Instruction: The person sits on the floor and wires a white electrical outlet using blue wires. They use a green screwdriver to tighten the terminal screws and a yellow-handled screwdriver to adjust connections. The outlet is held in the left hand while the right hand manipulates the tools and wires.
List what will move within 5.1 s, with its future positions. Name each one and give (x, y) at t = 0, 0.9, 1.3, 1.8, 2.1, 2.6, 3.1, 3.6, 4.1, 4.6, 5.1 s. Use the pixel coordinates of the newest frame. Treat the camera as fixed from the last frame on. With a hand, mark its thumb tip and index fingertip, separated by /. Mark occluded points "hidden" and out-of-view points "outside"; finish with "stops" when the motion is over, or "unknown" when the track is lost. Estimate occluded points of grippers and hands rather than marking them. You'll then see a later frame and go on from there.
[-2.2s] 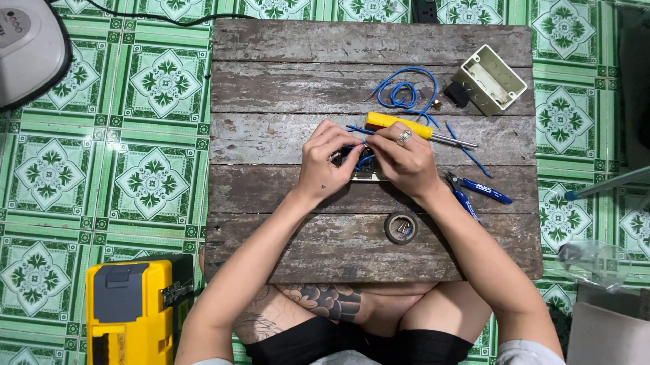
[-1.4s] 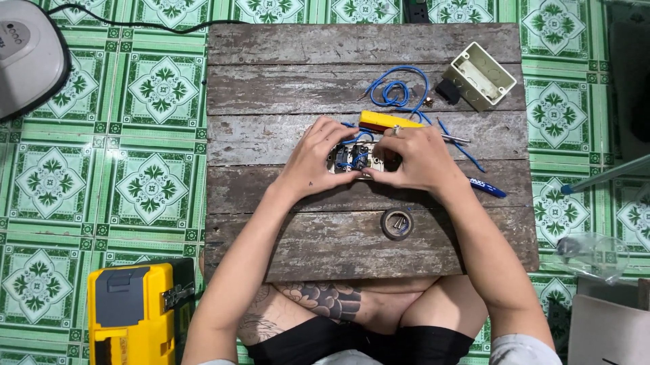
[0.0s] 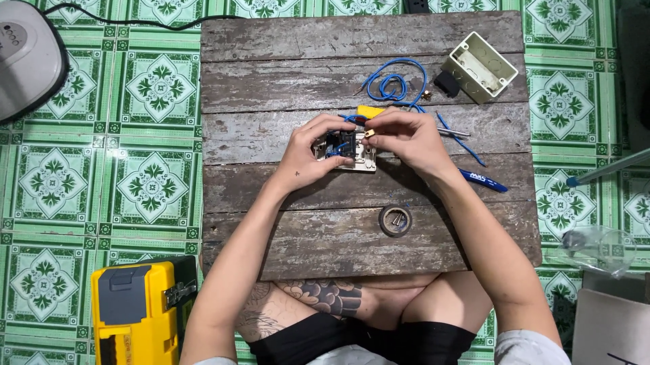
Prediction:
white electrical outlet with blue wires: (345, 151) (346, 152) (346, 152) (345, 151) (344, 152) (344, 151) (346, 153) (347, 154) (349, 154) (348, 157) (338, 165)
small brass terminal: (370, 133) (369, 131) (361, 130) (352, 128) (351, 128) (352, 129) (352, 130) (354, 131) hidden hidden hidden
left hand: (354, 161)/(355, 127) (357, 166)/(358, 129) (356, 161)/(357, 126) (355, 165)/(347, 103) (355, 165)/(350, 106) (352, 160)/(352, 109) (350, 160)/(357, 114) (349, 160)/(359, 118) (359, 168)/(358, 115) (350, 154)/(350, 109) (342, 161)/(345, 140)
right hand: (367, 143)/(366, 126) (366, 145)/(373, 119) (366, 143)/(365, 126) (361, 145)/(360, 125) (361, 144)/(359, 124) (361, 145)/(363, 116) (357, 150)/(365, 123) (358, 151)/(368, 129) (359, 152)/(370, 129) (359, 155)/(374, 116) (346, 162)/(356, 120)

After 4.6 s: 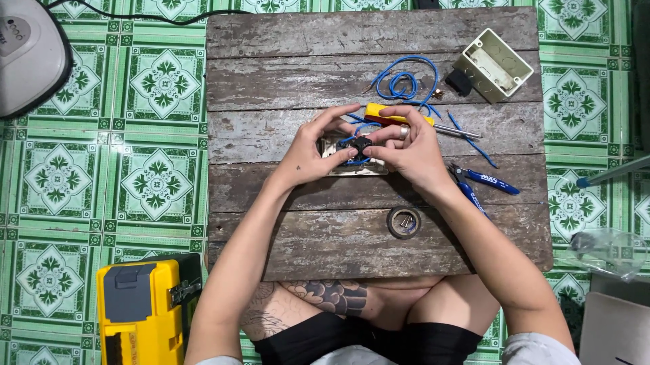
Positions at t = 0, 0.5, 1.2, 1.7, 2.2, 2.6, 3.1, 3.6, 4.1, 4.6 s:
white electrical outlet with blue wires: (354, 155) (345, 163) (358, 164) (357, 164) (356, 165) stops
green-handled screwdriver: hidden hidden hidden (419, 143) (402, 130) (401, 138) (396, 138) (401, 143) (399, 139) (400, 135)
left hand: (357, 153)/(359, 107) (349, 160)/(352, 138) (358, 163)/(362, 139) (360, 164)/(363, 141) (358, 163)/(357, 146) (358, 161)/(356, 149) (355, 164)/(352, 154) stops
right hand: (366, 154)/(382, 113) (352, 160)/(363, 117) (383, 145)/(385, 126) (423, 157)/(427, 145) (402, 129)/(417, 101) (403, 136)/(416, 117) (386, 138)/(407, 113) (392, 140)/(409, 120) (392, 137)/(412, 113) (394, 136)/(413, 112)

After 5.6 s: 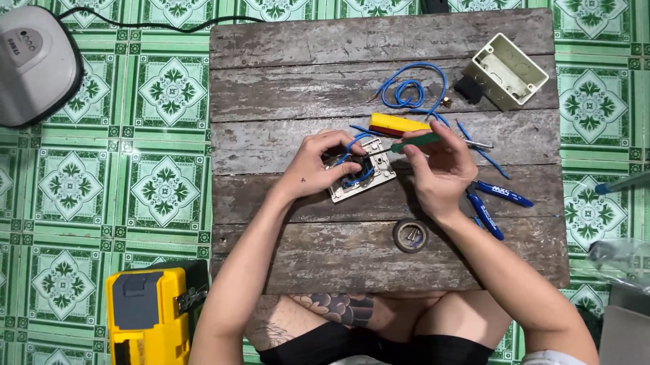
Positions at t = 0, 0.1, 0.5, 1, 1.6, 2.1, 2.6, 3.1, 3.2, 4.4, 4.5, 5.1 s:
green-handled screwdriver: (409, 144) (409, 145) (409, 144) (408, 144) (413, 141) (422, 138) (412, 141) (412, 142) (412, 142) (411, 136) stops
right hand: (405, 148)/(433, 120) (404, 148)/(430, 120) (409, 147)/(435, 117) (404, 146)/(430, 116) (417, 140)/(449, 105) (425, 130)/(452, 105) (411, 136)/(443, 118) (414, 138)/(443, 122) (409, 138)/(440, 122) (410, 134)/(435, 106) (411, 135)/(435, 105) (411, 138)/(430, 112)

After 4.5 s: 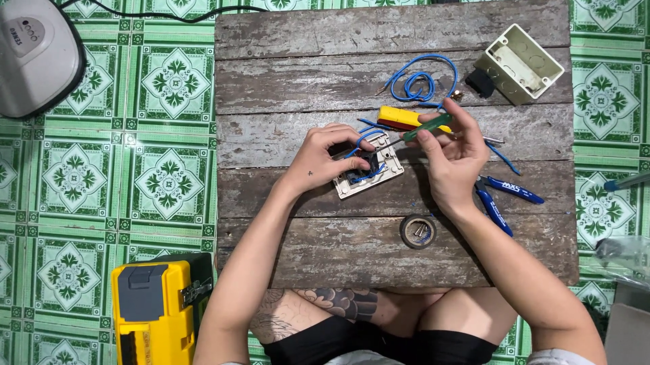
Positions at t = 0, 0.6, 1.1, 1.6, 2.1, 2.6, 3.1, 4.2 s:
green-handled screwdriver: (418, 130) (417, 133) (442, 137) (414, 158) (408, 157) (412, 152) (412, 152) (408, 157)
left hand: (372, 166)/(368, 150) (371, 166)/(367, 150) (370, 165)/(367, 148) (368, 168)/(365, 140) (370, 164)/(364, 142) (359, 157)/(361, 143) (360, 159)/(360, 154) (365, 167)/(368, 147)
right hand: (421, 129)/(448, 99) (421, 133)/(442, 106) (437, 133)/(436, 101) (380, 168)/(378, 153) (374, 165)/(376, 152) (378, 157)/(380, 145) (380, 154)/(381, 145) (380, 162)/(381, 153)

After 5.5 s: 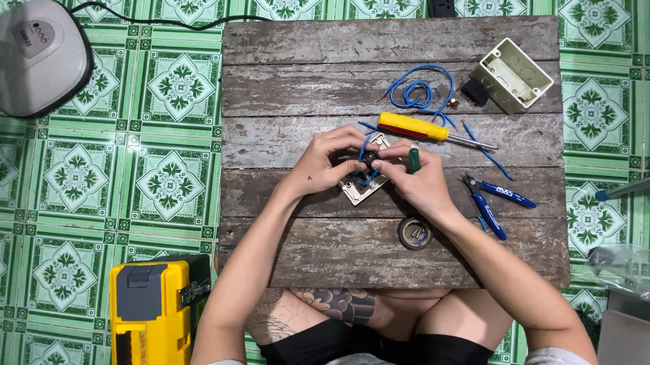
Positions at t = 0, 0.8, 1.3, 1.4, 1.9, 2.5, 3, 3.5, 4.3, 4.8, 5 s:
green-handled screwdriver: (413, 160) (426, 146) (420, 148) (418, 148) (414, 150) (415, 140) (413, 142) stops
left hand: (369, 164)/(374, 150) (370, 161)/(381, 151) (371, 163)/(381, 155) stops
right hand: (377, 164)/(379, 155) (428, 142)/(426, 136) (422, 147)/(424, 126) (424, 147)/(425, 121) (419, 153)/(429, 122) (417, 141)/(431, 105) (419, 142)/(429, 111) (413, 150)/(422, 123) (411, 148)/(421, 120) (410, 147)/(423, 119) (413, 146)/(428, 114)

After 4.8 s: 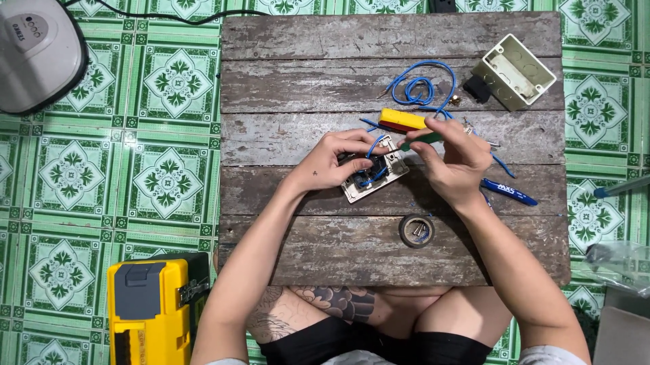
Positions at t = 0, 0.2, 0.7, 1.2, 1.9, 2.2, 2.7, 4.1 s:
right hand: (413, 142)/(427, 115) (416, 142)/(432, 109) (413, 140)/(433, 110) (414, 140)/(426, 111) (416, 136)/(426, 113) (415, 138)/(424, 115) (420, 135)/(437, 100) (411, 142)/(423, 119)

